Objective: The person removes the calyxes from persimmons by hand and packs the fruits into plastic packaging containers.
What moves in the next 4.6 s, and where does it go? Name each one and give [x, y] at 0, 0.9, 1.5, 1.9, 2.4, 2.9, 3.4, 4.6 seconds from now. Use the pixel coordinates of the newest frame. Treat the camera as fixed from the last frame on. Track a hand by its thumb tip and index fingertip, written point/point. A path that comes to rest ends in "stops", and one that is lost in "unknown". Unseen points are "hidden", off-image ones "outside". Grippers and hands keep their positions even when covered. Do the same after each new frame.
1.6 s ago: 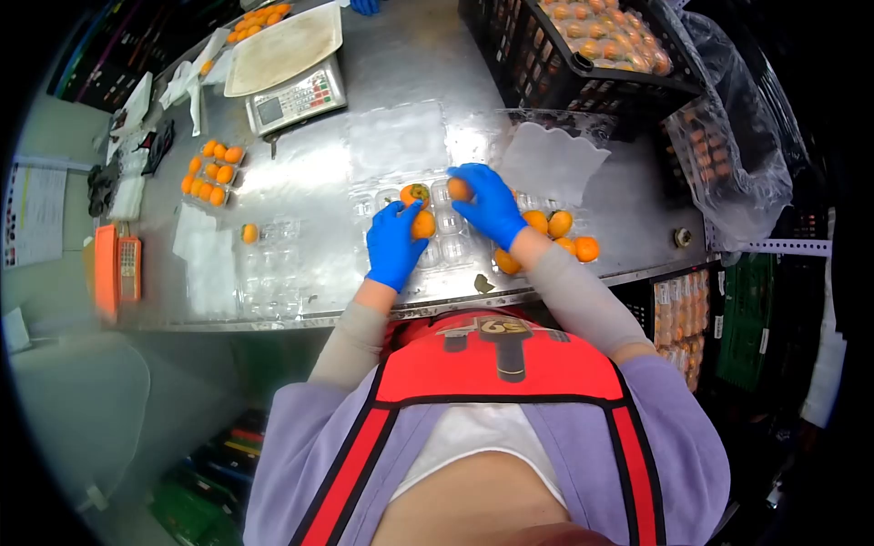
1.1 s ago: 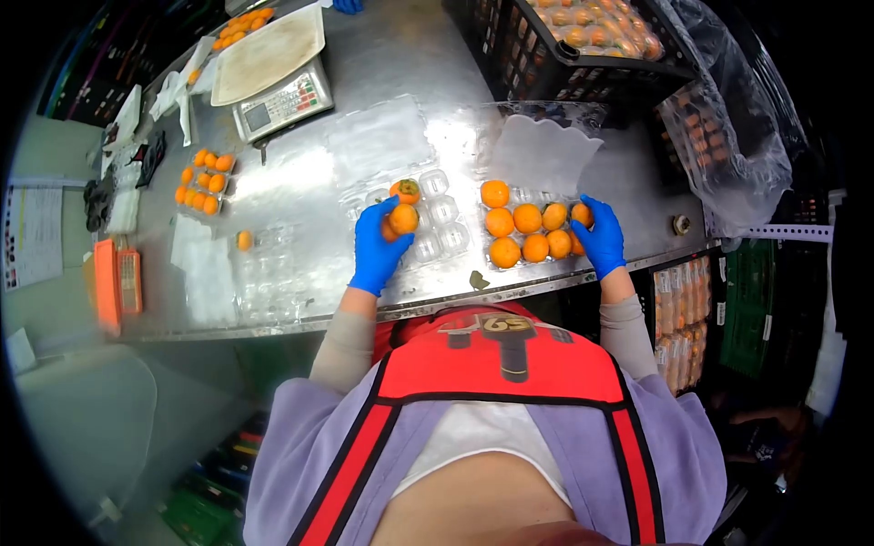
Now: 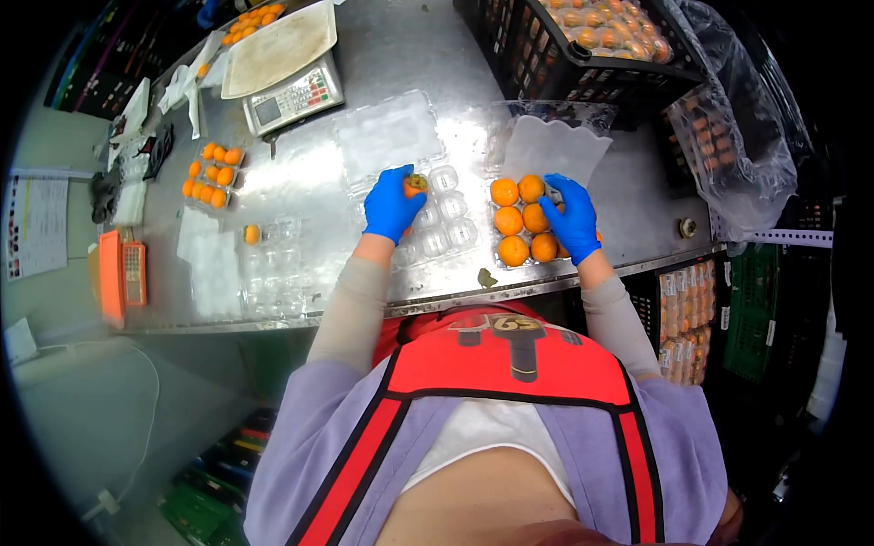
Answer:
clear clamshell of persimmons with white liner: [546, 197] [546, 197] [546, 197] [546, 197] [546, 197] [547, 196] [634, 192] [634, 190]
empty clear clamshell with white liner: [404, 183] [404, 183] [404, 183] [404, 183] [403, 182] [400, 187] [324, 198] [324, 198]
orange persimmon: hidden hidden [586, 215] [586, 215] [586, 215] [586, 215] [658, 223] hidden
orange persimmon with dark calyx: [414, 184] [557, 186] [557, 188] [557, 188] [557, 188] [557, 188] [644, 194] hidden
orange persimmon: [531, 188] [531, 188] [531, 188] [531, 188] [531, 188] [531, 188] [625, 186] hidden
orange persimmon: [407, 229] [400, 224] [397, 228] [413, 225] [586, 188] [578, 187] [659, 200] hidden
left hand: [424, 197]/[409, 168] [410, 232]/[401, 202] [402, 235]/[401, 208] [422, 236]/[418, 203] [459, 271]/[462, 219] [436, 275]/[441, 239] [437, 273]/[441, 238] [431, 276]/[430, 239]
right hand: [540, 205]/[544, 176] [555, 184]/[565, 167] [495, 247]/[496, 228] [485, 248]/[479, 227] [587, 188]/[594, 177] [588, 197]/[584, 198] [664, 211]/[665, 212] outside

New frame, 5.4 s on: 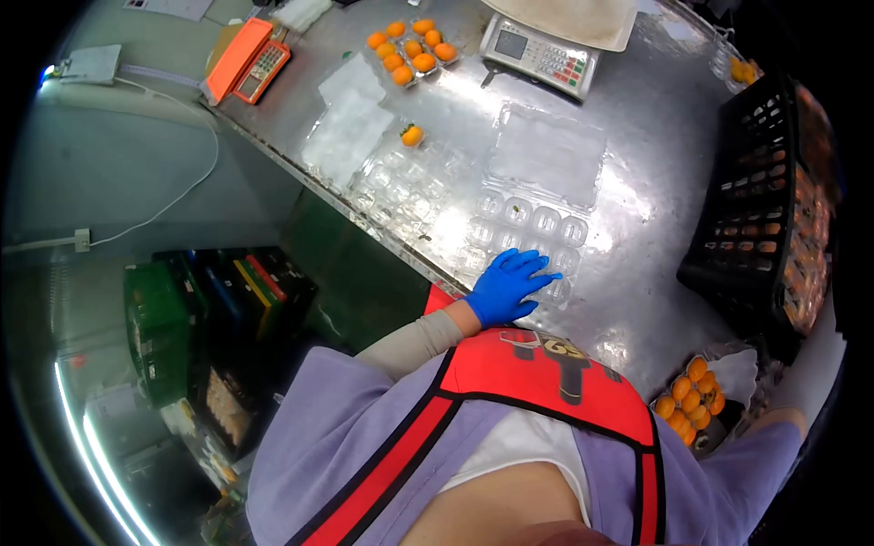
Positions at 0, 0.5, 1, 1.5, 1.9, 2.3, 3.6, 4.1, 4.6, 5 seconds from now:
clear twelve-pack clamshell of persimmons: hidden [740, 274] [611, 277] [599, 270] [595, 252] [595, 249] [611, 247] [606, 235] [624, 239] [621, 235]
small yellow-orange persimmon: [411, 135] [411, 135] [411, 135] [394, 118] [389, 121] stops
left hand: [533, 303]/[558, 276] [517, 276]/[540, 247] [459, 164]/[454, 138] [399, 121]/[390, 102] [384, 115]/[381, 108] [379, 134]/[372, 128] [598, 286]/[606, 277] [572, 246]/[574, 233] [593, 243]/[594, 191] [604, 288]/[636, 242]

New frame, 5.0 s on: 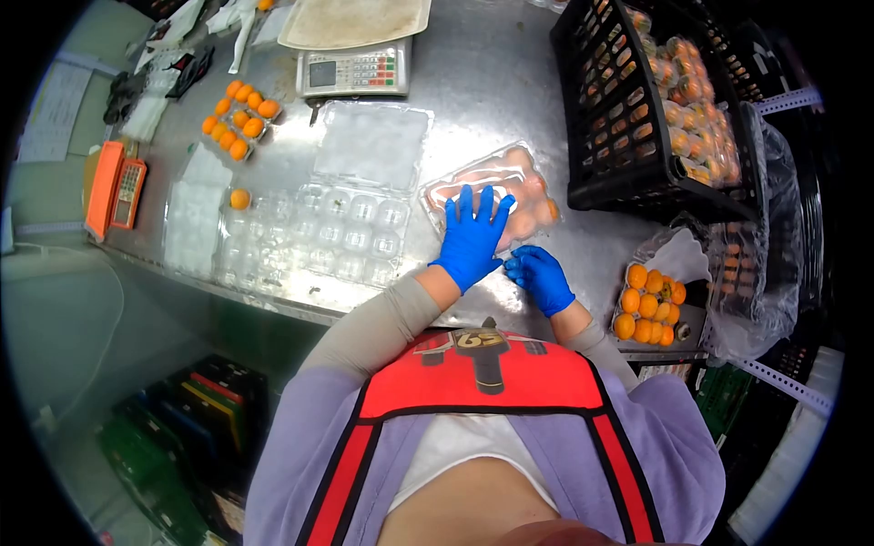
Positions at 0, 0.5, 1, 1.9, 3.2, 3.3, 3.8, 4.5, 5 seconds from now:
empty clear clamshell with white liner: [361, 190] [361, 190] [361, 190] [361, 190] [348, 215] [353, 220] [346, 211] stops
clear twelve-pack clamshell of persimmons: [492, 199] [489, 192] [486, 179] [482, 206] [479, 209] [479, 209] [479, 209] [482, 208] [471, 200]
thin white foam sheet: [492, 197] [489, 186] [486, 171] [489, 211] [472, 236] [469, 236] [481, 162] [455, 136] [455, 136]
left hand: [500, 255]/[507, 198] [506, 238]/[503, 193] [496, 203]/[513, 178] [443, 111]/[456, 70] [408, 253]/[386, 213] [404, 264]/[385, 224] [419, 256]/[402, 214] [451, 280]/[450, 233] [461, 267]/[462, 239]
right hand: [521, 256]/[514, 251] [513, 239]/[507, 240] [510, 213]/[505, 219] [517, 253]/[512, 259] [529, 264]/[513, 231] [523, 261]/[506, 236] [519, 143]/[516, 125] [539, 198]/[551, 172] [533, 214]/[544, 195]

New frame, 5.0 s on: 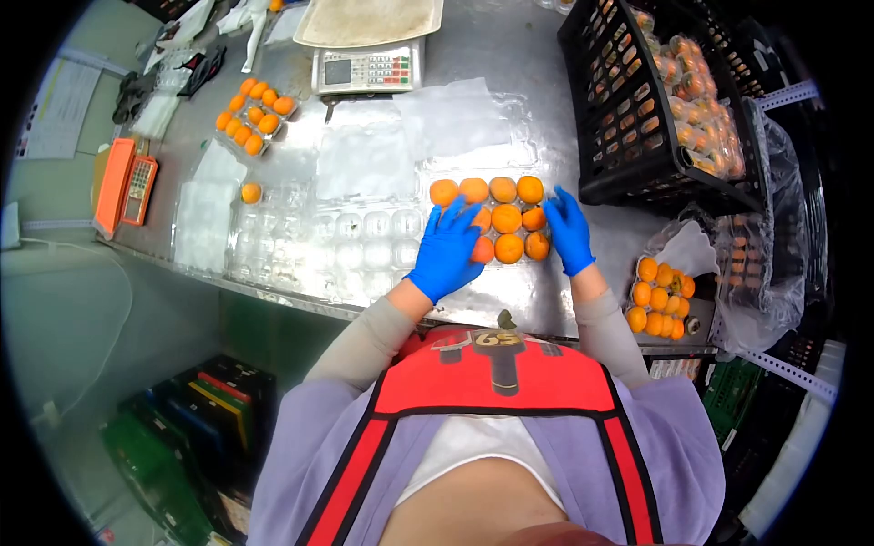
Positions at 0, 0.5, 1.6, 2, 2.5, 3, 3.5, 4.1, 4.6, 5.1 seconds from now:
reddish persimmon with green calyx: [481, 248] [431, 193] [481, 201] [464, 201] [471, 206] [469, 200] [473, 197] [486, 198] [464, 189] [334, 157]
left hand: [477, 260]/[478, 232] [409, 203]/[445, 178] [451, 225]/[444, 158] [466, 224]/[456, 158] [482, 245]/[437, 151] [474, 213]/[452, 151] [428, 179]/[436, 154] [508, 228]/[476, 165] [478, 215]/[454, 158] [307, 174]/[351, 135]
right hand: [546, 207]/[556, 190] [468, 154]/[472, 130] [475, 231]/[512, 146] [470, 234]/[504, 155] [491, 223]/[496, 147] [469, 226]/[505, 144] [482, 215]/[497, 142] [519, 187]/[464, 174] [469, 200]/[484, 144] [479, 192]/[479, 157]

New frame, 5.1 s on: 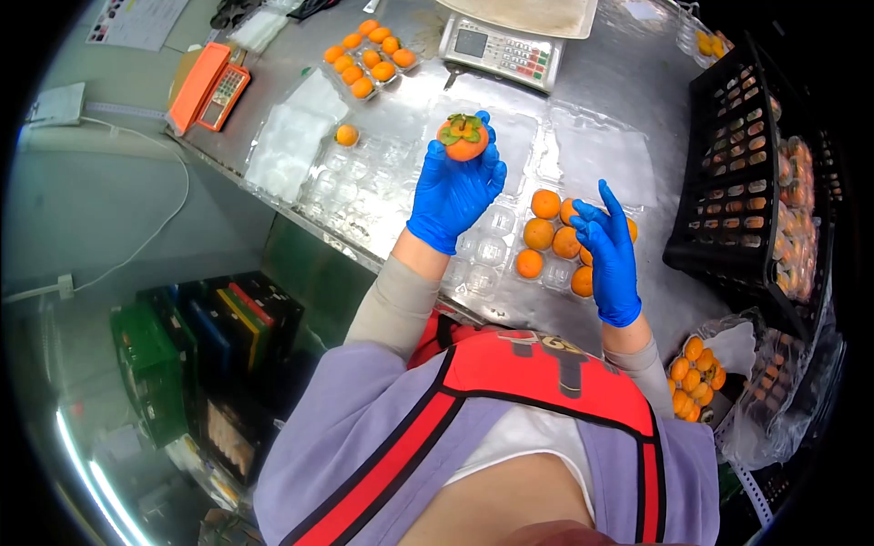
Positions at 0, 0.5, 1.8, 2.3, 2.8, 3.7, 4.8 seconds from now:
reddish persimmon with green calyx: [463, 138] [467, 132] [347, 49] [354, 42] [353, 41] hidden hidden
left hand: [428, 145]/[483, 119] [458, 133]/[476, 123] [365, 47]/[335, 42] [366, 44]/[338, 43] [365, 40]/[338, 40] [535, 264]/[537, 222] [532, 281]/[529, 246]
right hand: [590, 225]/[598, 188] [575, 233]/[566, 208] [572, 219]/[563, 199] [577, 208]/[568, 189] [580, 213]/[571, 192] [649, 298]/[659, 279] [619, 308]/[628, 285]

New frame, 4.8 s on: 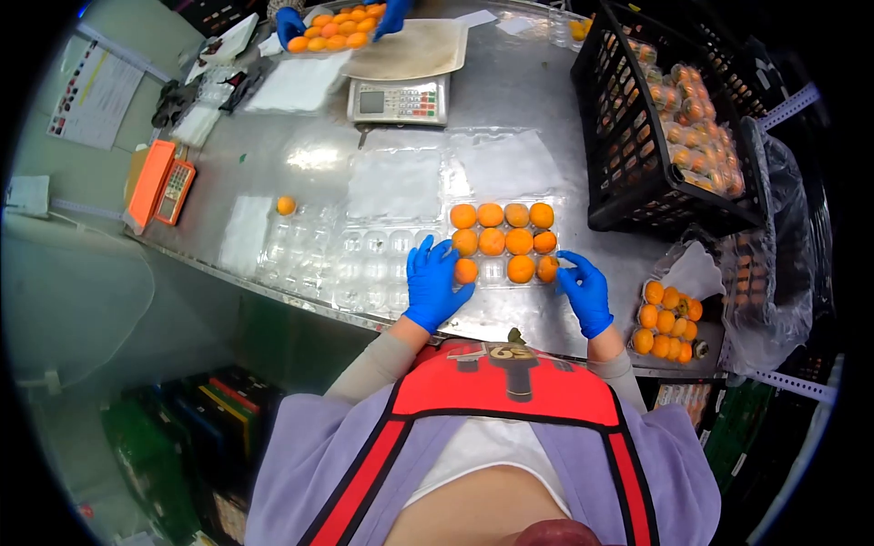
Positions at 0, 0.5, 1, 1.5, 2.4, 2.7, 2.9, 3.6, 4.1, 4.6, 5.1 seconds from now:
clear clamshell of persimmons with white liner: [675, 304] [675, 304] [675, 304] [675, 304] [675, 304] [675, 304] [675, 304] [675, 304] [675, 304] [677, 307] [654, 303]
orange persimmon with green calyx: [466, 270] [471, 263] [453, 265] [464, 228] [506, 200] [512, 187] [508, 189] [501, 202] [539, 225] [599, 282] [594, 290]
orange persimmon: [690, 330] [690, 330] [690, 330] [690, 330] [690, 330] [690, 330] [690, 330] [690, 330] [690, 330] [690, 330] [669, 329]
orange persimmon with dark calyx: [684, 304] [684, 304] [684, 304] [684, 304] [684, 304] [684, 304] [684, 304] [684, 304] [684, 304] [683, 305] [661, 301]
orange persimmon: [671, 298] [671, 298] [671, 298] [671, 298] [671, 298] [671, 298] [671, 298] [671, 298] [671, 298] [670, 298] [646, 293]
orange persimmon: [694, 310] [694, 310] [694, 310] [694, 310] [694, 310] [694, 310] [694, 310] [694, 310] [694, 310] [694, 310] [674, 308]
left hand: [470, 284]/[457, 254] [474, 279]/[461, 243] [454, 276]/[451, 260] [474, 250]/[452, 205] [500, 228]/[479, 158] [487, 212]/[465, 164] [490, 205]/[482, 168] [486, 197]/[496, 186] [545, 248]/[537, 198] [594, 302]/[607, 259] [591, 311]/[600, 269]
right hand: [558, 279]/[560, 258] [561, 273]/[568, 245] [557, 282]/[557, 259] [534, 283]/[548, 239] [531, 192]/[487, 174] [511, 207]/[531, 143] [505, 209]/[528, 141] [495, 222]/[518, 155] [598, 287]/[615, 262] [632, 331]/[650, 317] [607, 322]/[615, 316]

